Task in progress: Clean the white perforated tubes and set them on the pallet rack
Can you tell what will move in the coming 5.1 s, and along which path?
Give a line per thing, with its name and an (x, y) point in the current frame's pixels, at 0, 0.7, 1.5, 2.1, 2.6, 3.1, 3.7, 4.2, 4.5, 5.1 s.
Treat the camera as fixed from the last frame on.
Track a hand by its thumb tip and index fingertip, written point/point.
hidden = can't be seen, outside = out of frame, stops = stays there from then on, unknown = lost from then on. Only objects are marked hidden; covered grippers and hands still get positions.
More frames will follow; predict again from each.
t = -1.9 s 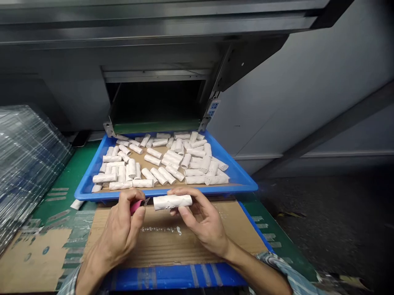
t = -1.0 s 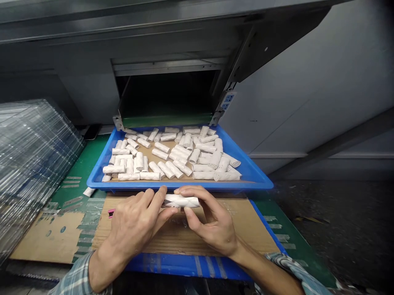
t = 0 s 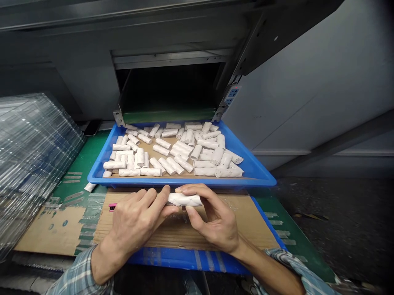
white perforated tube: (183, 200) (178, 192) (177, 193) (176, 204) (173, 218) (171, 220) (172, 217) (174, 214) (176, 217) (177, 217)
pink utility knife: (113, 207) (150, 199) (143, 200) (152, 203) (101, 211) (101, 209) (102, 215) (151, 220) (155, 227) hidden
left hand: (175, 205)/(168, 187) (167, 195)/(167, 184) (162, 196)/(162, 185) (158, 206)/(161, 207) (174, 228)/(154, 216) (174, 233)/(153, 219) (169, 227)/(156, 223) (170, 223)/(166, 207) (174, 225)/(173, 208) (154, 212)/(166, 201)
right hand: (187, 206)/(183, 193) (185, 201)/(185, 176) (181, 201)/(183, 178) (178, 210)/(172, 193) (181, 222)/(166, 208) (181, 224)/(165, 212) (179, 222)/(167, 206) (178, 219)/(168, 202) (176, 220)/(173, 206) (178, 222)/(176, 209)

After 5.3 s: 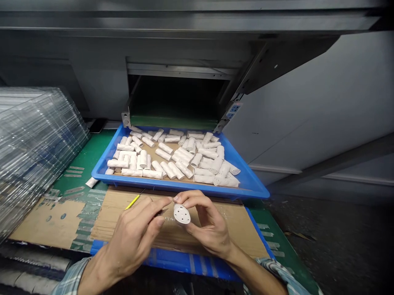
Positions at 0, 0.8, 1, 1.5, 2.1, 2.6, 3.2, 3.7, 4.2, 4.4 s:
white perforated tube: (182, 214) (188, 215) (188, 215) (188, 215) (186, 214) (185, 212) (186, 209) (191, 209) (191, 212) (192, 213)
pink utility knife: hidden hidden hidden hidden hidden (119, 230) (166, 219) (158, 216) (151, 214) (147, 213)
left hand: (159, 215)/(172, 200) (174, 222)/(184, 206) (174, 222)/(185, 207) (173, 220)/(185, 207) (172, 218)/(182, 206) (172, 216)/(177, 208) (172, 216)/(173, 214) (184, 234)/(190, 209) (182, 240)/(194, 224) (157, 204)/(165, 200)
right hand: (179, 219)/(182, 206) (181, 211)/(188, 208) (183, 211)/(189, 209) (183, 209)/(189, 209) (184, 208)/(187, 207) (185, 206)/(186, 206) (188, 204)/(184, 210) (185, 206)/(193, 203) (183, 210)/(193, 203) (182, 213)/(194, 204)

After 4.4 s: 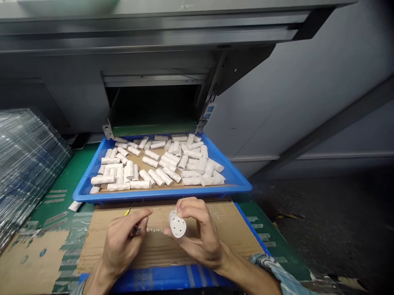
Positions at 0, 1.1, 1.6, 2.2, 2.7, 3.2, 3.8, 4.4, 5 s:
white perforated tube: (177, 225) outside hidden hidden hidden hidden hidden hidden hidden
white perforated tube: (152, 155) (152, 155) (152, 155) (152, 155) (153, 151) (163, 197) (168, 197) (167, 202) (165, 204)
pink utility knife: (134, 232) hidden hidden (125, 234) (128, 224) (132, 210) (135, 209) (104, 240) (126, 244)
yellow-handled pick: (127, 212) (127, 212) (127, 212) (127, 212) (127, 212) hidden hidden (119, 226) (132, 236)
right hand: (169, 225)/(178, 215) outside outside (192, 164)/(186, 158) (146, 156)/(148, 154) (163, 206)/(160, 189) (170, 202)/(164, 191) (169, 206)/(164, 195) (168, 210)/(163, 198)

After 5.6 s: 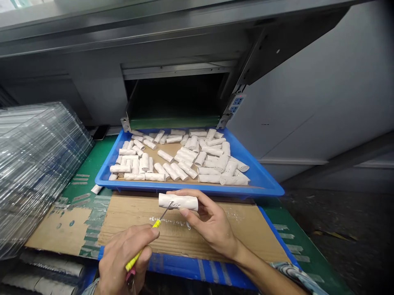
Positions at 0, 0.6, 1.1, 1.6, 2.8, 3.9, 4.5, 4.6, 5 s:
pink utility knife: (130, 275) (136, 269) (129, 284) (133, 280) (125, 282) (125, 229) (104, 225) (111, 222) (144, 208)
yellow-handled pick: (143, 245) (147, 242) (139, 255) (143, 251) (137, 251) (133, 215) (145, 204) (144, 207) hidden
left hand: (146, 250)/(155, 235) (150, 235)/(161, 228) (138, 252)/(150, 243) (146, 253)/(156, 239) (137, 251)/(147, 241) (136, 216)/(135, 213) (128, 211)/(142, 201) (126, 211)/(140, 199) (162, 203)/(163, 188)

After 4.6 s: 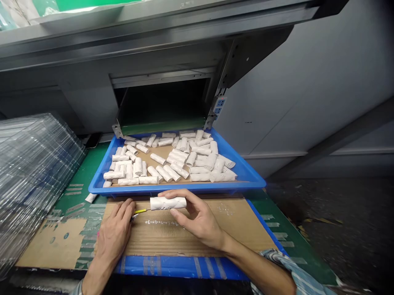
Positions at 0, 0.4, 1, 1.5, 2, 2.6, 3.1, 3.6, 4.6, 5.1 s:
white perforated tube: (168, 203) (169, 201) (166, 198) (167, 199) (168, 200) (167, 200) (166, 200) (167, 205) (166, 219) (164, 221)
pink utility knife: (106, 230) (138, 212) (140, 210) (139, 211) (141, 210) (136, 210) (138, 208) (141, 211) (105, 229) (104, 231)
yellow-handled pick: (139, 211) hidden hidden hidden hidden hidden hidden hidden hidden (118, 214)
left hand: (122, 217)/(136, 204) (154, 205)/(155, 190) (156, 202)/(157, 193) (157, 204)/(159, 194) (159, 206)/(159, 193) (157, 206)/(157, 194) (156, 204)/(154, 191) (150, 216)/(151, 205) (168, 227)/(152, 223) (167, 227)/(151, 225)
right hand: (171, 210)/(166, 198) (172, 207)/(167, 192) (181, 200)/(167, 192) (179, 200)/(166, 191) (177, 203)/(166, 191) (171, 204)/(167, 189) (169, 209)/(166, 192) (169, 211)/(164, 198) (169, 223)/(159, 210) (168, 223)/(157, 212)

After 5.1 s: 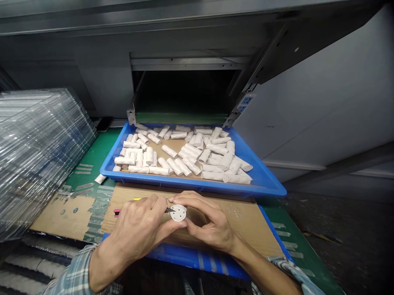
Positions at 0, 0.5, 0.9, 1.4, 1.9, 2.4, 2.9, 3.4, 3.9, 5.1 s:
pink utility knife: (118, 212) (120, 213) (117, 212) (117, 212) (160, 220) (116, 218) (121, 223) (128, 228) (166, 221) (117, 222)
left hand: (183, 219)/(163, 214) (182, 220)/(167, 217) (182, 219)/(161, 216) (181, 221)/(164, 216) (174, 218)/(178, 202) (180, 220)/(163, 218) (179, 217)/(167, 221) (179, 215)/(174, 223) (184, 220)/(176, 210) (168, 214)/(178, 204)
right hand: (181, 215)/(173, 203) (181, 216)/(174, 203) (181, 216)/(173, 204) (181, 217)/(173, 204) (183, 217)/(176, 202) (180, 214)/(174, 201) (183, 211)/(180, 202) (187, 209)/(185, 201) (179, 219)/(178, 199) (183, 214)/(178, 204)

